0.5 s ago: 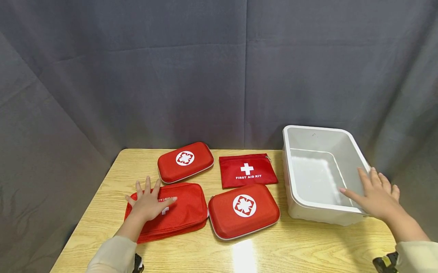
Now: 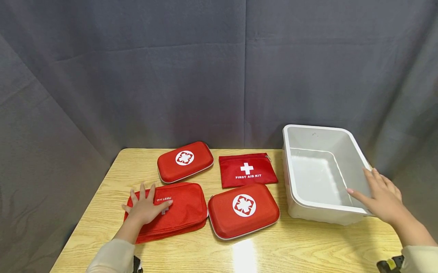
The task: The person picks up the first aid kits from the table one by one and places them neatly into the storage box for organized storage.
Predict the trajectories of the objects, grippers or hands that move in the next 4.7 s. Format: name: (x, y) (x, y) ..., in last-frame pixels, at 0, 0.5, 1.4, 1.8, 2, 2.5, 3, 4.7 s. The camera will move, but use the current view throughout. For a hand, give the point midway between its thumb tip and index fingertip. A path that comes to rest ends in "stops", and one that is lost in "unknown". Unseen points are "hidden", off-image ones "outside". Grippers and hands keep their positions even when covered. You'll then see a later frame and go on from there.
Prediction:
left hand: (167, 189) (165, 194) (161, 194) (156, 196) (155, 197) (149, 198) (147, 200) (144, 209)
right hand: (350, 176) (353, 180) stops

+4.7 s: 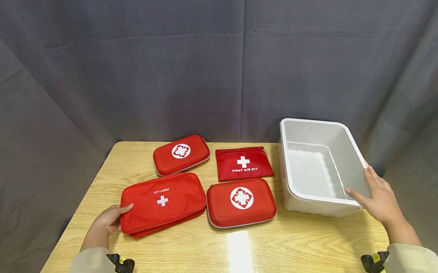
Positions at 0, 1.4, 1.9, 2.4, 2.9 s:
large soft red first aid bag: (163, 203) (160, 194) (168, 186) (182, 178) hidden
left hand: (140, 203) (127, 191) (134, 180) (146, 172) unknown

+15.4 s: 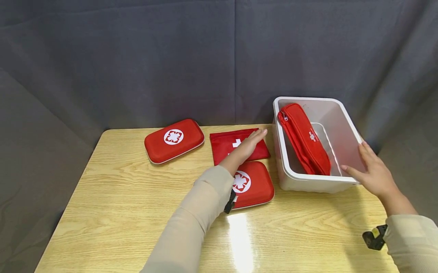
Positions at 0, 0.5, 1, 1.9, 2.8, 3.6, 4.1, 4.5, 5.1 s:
larger red hard-shell first aid case: (239, 186) (239, 186) (239, 186) (239, 186) (238, 186) (236, 190) (235, 192) (233, 186) (238, 160)
left hand: (264, 131) (258, 144) unknown

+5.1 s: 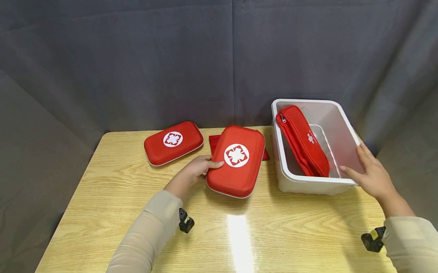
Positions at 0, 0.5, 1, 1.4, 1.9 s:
larger red hard-shell first aid case: (236, 162) (239, 149) (251, 138) (262, 133) hidden
left hand: (223, 161) (227, 152) (238, 144) (247, 141) unknown

